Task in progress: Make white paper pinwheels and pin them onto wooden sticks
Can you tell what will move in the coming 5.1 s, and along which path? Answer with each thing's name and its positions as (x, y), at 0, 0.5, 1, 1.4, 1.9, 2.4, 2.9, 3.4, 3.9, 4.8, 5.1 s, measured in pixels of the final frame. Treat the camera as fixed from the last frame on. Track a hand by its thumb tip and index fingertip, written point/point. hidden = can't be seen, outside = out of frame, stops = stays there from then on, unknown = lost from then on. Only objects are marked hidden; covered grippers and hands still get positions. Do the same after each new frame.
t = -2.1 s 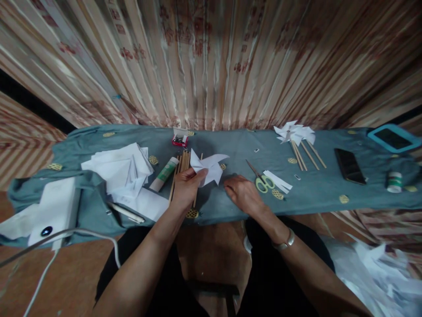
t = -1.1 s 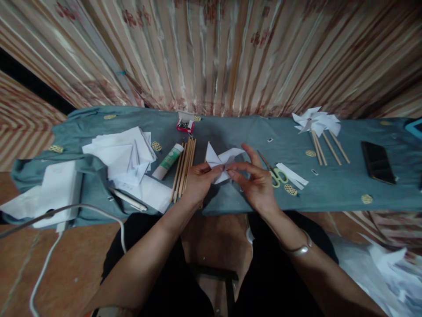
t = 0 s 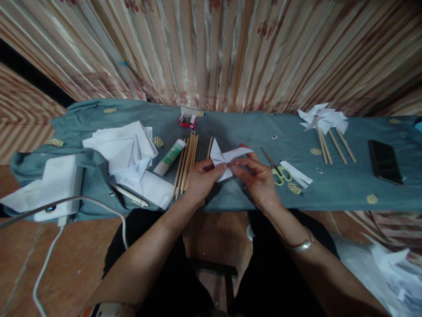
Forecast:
left hand: (230, 164)/(227, 165) (229, 166)/(227, 167) (229, 165)/(227, 164) (230, 166)/(228, 165) (229, 166)/(228, 164) (229, 166)/(227, 164) (230, 168)/(228, 166) (229, 168)/(228, 169) (229, 168)/(225, 167) (229, 170)/(224, 171) (229, 170)/(224, 173)

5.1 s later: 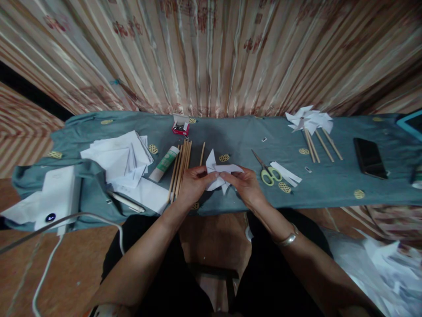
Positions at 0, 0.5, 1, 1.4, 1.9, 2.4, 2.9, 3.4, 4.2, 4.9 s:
white paper pinwheel: (218, 173) (218, 171) (219, 170) (219, 170) (220, 171) (220, 170) (222, 168) (232, 173) (232, 176) (237, 179)
wooden stick: (201, 164) (201, 164) (201, 164) (201, 164) (201, 164) (201, 164) (201, 164) (199, 171) (215, 174) (223, 188)
small metal thumbtack: hidden hidden hidden hidden hidden hidden (222, 171) (234, 174) hidden hidden
left hand: (220, 174)/(216, 177) (220, 173)/(217, 174) (220, 175)/(219, 172) (221, 175)/(219, 172) (221, 176)/(219, 173) (222, 175)/(220, 171) (216, 167)/(217, 170) (202, 162)/(204, 152) (222, 174)/(220, 171) (233, 183)/(228, 184)
right hand: (220, 173)/(220, 170) (220, 173)/(220, 169) (219, 173)/(220, 173) (218, 175)/(221, 174) (219, 177)/(221, 175) (219, 175)/(221, 173) (224, 172)/(222, 168) (235, 176)/(232, 174) (237, 179)/(233, 176) (252, 178)/(246, 171)

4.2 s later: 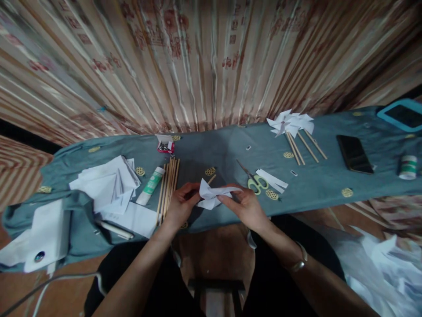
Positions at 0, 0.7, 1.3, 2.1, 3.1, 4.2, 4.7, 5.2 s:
white paper pinwheel: (214, 195) (217, 199) (217, 200) (217, 196) (219, 186) (215, 203) (219, 203) (223, 203)
wooden stick: (200, 193) (207, 206) (206, 208) (207, 207) (209, 212) (216, 272) (219, 266) (220, 263)
left hand: (205, 193)/(205, 188) (214, 203)/(211, 202) (215, 208)/(211, 199) (217, 206)/(212, 201) (216, 203)/(212, 199) (221, 245)/(224, 235) (226, 241)/(229, 235) (229, 238)/(229, 237)
right hand: (218, 197)/(215, 194) (230, 198)/(223, 191) (231, 199)/(224, 193) (228, 195)/(223, 191) (220, 187)/(219, 186) (214, 206)/(213, 198) unknown

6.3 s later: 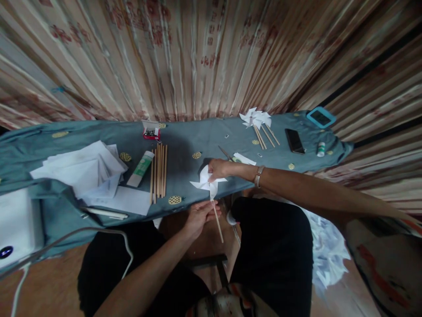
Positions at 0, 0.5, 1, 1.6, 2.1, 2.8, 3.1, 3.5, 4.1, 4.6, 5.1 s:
white paper pinwheel: (208, 180) (208, 182) (208, 182) (208, 184) (208, 184) (209, 180) (212, 175) (214, 170) (214, 167) (215, 161) (210, 162)
wooden stick: (216, 216) (216, 217) (217, 219) (220, 225) (220, 225) (218, 217) (217, 212) (215, 206) (215, 202) (212, 195) (211, 195)
left hand: (219, 201)/(217, 204) (218, 201)/(218, 205) (218, 203)/(218, 206) (219, 202)/(219, 206) (219, 202)/(220, 205) (220, 201)/(219, 203) (222, 198)/(221, 199) (221, 192)/(220, 194) (220, 189)/(220, 190) (219, 187)/(218, 188) (216, 188)/(216, 189)
right hand: (210, 182)/(210, 178) (210, 183)/(209, 178) (210, 184)/(209, 179) (210, 184)/(212, 181) (209, 184)/(211, 181) (208, 183)/(214, 180) (212, 177)/(215, 176) (213, 172)/(214, 172) (214, 168)/(215, 168) (214, 163)/(217, 161) (210, 161)/(210, 162)

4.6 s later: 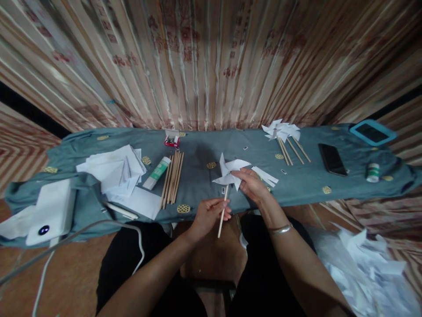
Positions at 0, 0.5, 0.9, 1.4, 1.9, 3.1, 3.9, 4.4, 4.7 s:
white paper pinwheel: (230, 173) (224, 173) (225, 169) (226, 169) (225, 169) (222, 167) (221, 166) (226, 169) (227, 169)
wooden stick: (224, 209) (222, 209) (219, 206) (218, 204) (219, 205) (216, 202) (216, 201) (218, 204) (217, 204)
left hand: (231, 201)/(231, 202) (228, 202)/(229, 203) (225, 199)/(226, 200) (225, 198)/(226, 199) (225, 198)/(226, 198) (223, 196)/(224, 196) (222, 196)/(223, 197) (225, 198)/(226, 201) (225, 198)/(226, 202)
right hand: (228, 174)/(233, 173) (224, 172)/(225, 173) (226, 170)/(225, 170) (228, 171)/(229, 172) (224, 174)/(224, 170) (231, 173)/(233, 177) (230, 176)/(228, 182) (245, 165)/(243, 165) (240, 168)/(239, 168)

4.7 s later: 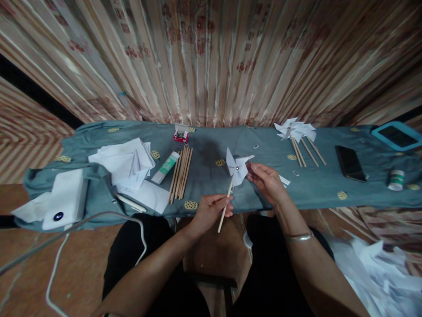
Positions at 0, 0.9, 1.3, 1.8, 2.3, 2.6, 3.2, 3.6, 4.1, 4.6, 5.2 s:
white paper pinwheel: (237, 167) (238, 167) (239, 166) (242, 167) (252, 173) (256, 177) (254, 175) (254, 175) (252, 175) (250, 173) (249, 172)
wooden stick: (226, 203) (226, 202) (228, 202) (231, 204) (239, 210) (240, 213) (239, 211) (239, 212) (239, 210) stops
small metal thumbtack: (237, 168) (236, 167) (237, 166) (241, 166) (252, 173) (254, 176) (253, 175) (254, 175) (252, 174) stops
left hand: (235, 197)/(235, 201) (234, 197)/(234, 197) (236, 197)/(234, 199) (241, 199)/(237, 199) (249, 206)/(245, 206) (252, 209)/(248, 208) (250, 207)/(247, 207) (250, 208)/(247, 207) (249, 207)/(246, 206) stops
right hand: (252, 167)/(250, 167) (245, 169)/(242, 172) (242, 172)/(238, 174) (246, 172)/(241, 174) (275, 161)/(267, 164) (274, 166)/(269, 166) (265, 171)/(261, 173) (260, 173)/(259, 174) (261, 168)/(257, 173) (257, 178)/(254, 179) (254, 183)/(251, 188)

